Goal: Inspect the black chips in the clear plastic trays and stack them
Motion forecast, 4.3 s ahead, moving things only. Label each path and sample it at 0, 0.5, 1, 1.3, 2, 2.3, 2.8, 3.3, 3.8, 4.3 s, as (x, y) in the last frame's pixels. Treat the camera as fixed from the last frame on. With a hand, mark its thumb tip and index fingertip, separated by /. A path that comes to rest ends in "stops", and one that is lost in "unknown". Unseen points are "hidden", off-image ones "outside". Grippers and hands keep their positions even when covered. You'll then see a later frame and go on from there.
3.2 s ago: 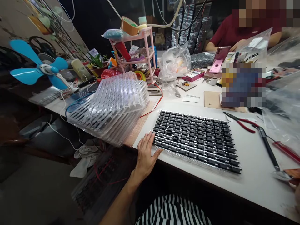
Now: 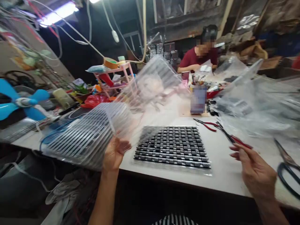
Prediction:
clear ribbed plastic tray lid: (145, 100) (173, 145) (169, 145) (168, 144) (165, 144) (161, 150) (161, 150) (161, 150) (161, 150) hidden
clear tray of black chips: (84, 132) (84, 132) (84, 132) (84, 132) (84, 132) (84, 132) (68, 135) (63, 141) (40, 142) (171, 148)
clear ribbed plastic tray lid: (84, 130) (84, 130) (84, 130) (84, 130) (84, 130) (84, 130) (79, 132) (72, 139) (60, 136) hidden
left hand: (121, 137)/(122, 131) (139, 146)/(137, 141) (138, 140)/(137, 135) (141, 139)/(142, 133) (142, 143)/(142, 135) (106, 152)/(105, 144) (66, 165)/(65, 149) unknown
right hand: (240, 151)/(236, 143) (212, 150)/(211, 146) (206, 143)/(204, 138) (205, 144)/(195, 134) (178, 152)/(176, 138) (163, 143)/(162, 136) (114, 112)/(115, 107) (126, 123)/(113, 122) (141, 115)/(139, 114) (203, 141)/(205, 143)

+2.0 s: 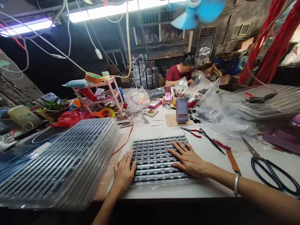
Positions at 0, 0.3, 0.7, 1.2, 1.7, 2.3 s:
clear ribbed plastic tray lid: (159, 159) (157, 168) (157, 168) (157, 168) (157, 168) hidden
clear tray of black chips: (63, 159) (63, 159) (52, 165) (41, 176) (24, 177) (167, 162)
clear ribbed plastic tray lid: (63, 157) (63, 157) (52, 162) (41, 173) (25, 173) hidden
left hand: (135, 162)/(134, 153) (93, 184)/(92, 173) (26, 218)/(28, 192) unknown
right hand: (173, 166)/(169, 151) (158, 158)/(155, 151) (100, 130)/(101, 124) (115, 142)/(99, 142) (133, 131)/(131, 130) (194, 150)/(196, 151)

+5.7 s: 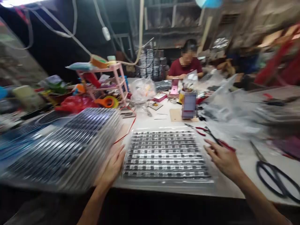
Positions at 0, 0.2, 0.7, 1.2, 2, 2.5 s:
clear tray of black chips: (165, 154) (160, 153) (160, 153) (171, 163) (163, 133) (166, 153)
clear ribbed plastic tray lid: hidden hidden hidden hidden (163, 132) (166, 151)
left hand: (127, 150)/(129, 145) (125, 153)/(127, 145) (125, 151)/(126, 146) (129, 182)/(132, 167) (125, 120)/(126, 128) (132, 144)/(130, 145)
right hand: (205, 147)/(202, 141) (200, 150)/(192, 140) (200, 154)/(191, 142) (206, 156)/(199, 142) (193, 117)/(196, 124) (195, 146)/(195, 144)

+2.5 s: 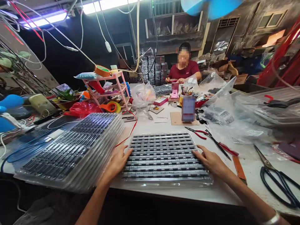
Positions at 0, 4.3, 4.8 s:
clear tray of black chips: (165, 156) (160, 156) (170, 160)
clear ribbed plastic tray lid: (165, 154) (88, 135) (88, 135)
left hand: (131, 148)/(130, 148) (121, 157)/(120, 148) (125, 151)/(128, 147)
right hand: (193, 149)/(194, 147) (205, 155)/(200, 150) (207, 155)/(207, 153)

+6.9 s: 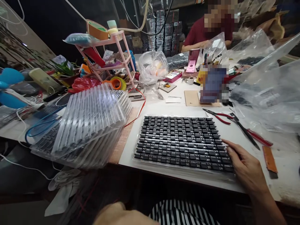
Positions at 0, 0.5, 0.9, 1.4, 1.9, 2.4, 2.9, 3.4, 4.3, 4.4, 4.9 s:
orange utility knife: (270, 161) (270, 161) (270, 161) (270, 161) (270, 161) (271, 160) (275, 157) (230, 111) (216, 117) (215, 117) (210, 120)
right hand: (227, 148)/(222, 140) (228, 148)/(221, 140) (227, 148)/(221, 140) (227, 148)/(221, 140) (228, 146)/(220, 139) (269, 155)/(271, 156) (276, 160)/(277, 161) (225, 116)/(223, 116) (212, 119)/(208, 107) (210, 120)/(208, 109) (204, 123)/(203, 112)

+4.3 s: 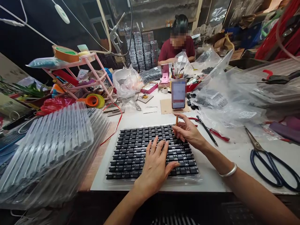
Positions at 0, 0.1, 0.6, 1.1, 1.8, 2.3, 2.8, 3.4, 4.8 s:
orange utility knife: (177, 124) (177, 124) (173, 127) (175, 125) (176, 131) (191, 123) (214, 154) stops
left hand: (179, 162)/(170, 143) (180, 165)/(171, 145) (182, 169)/(173, 148) (184, 167)/(174, 147) (185, 168)/(174, 148) (171, 168)/(162, 146) (121, 180)/(109, 158) (124, 181)/(113, 159) (159, 177)/(151, 153)
right hand: (173, 126)/(173, 115) (172, 128)/(173, 117) (169, 131)/(170, 121) (171, 129)/(173, 116) (175, 131)/(173, 120) (188, 125)/(191, 110) (206, 153)/(221, 138) (204, 154)/(214, 144) (211, 154)/(216, 141)

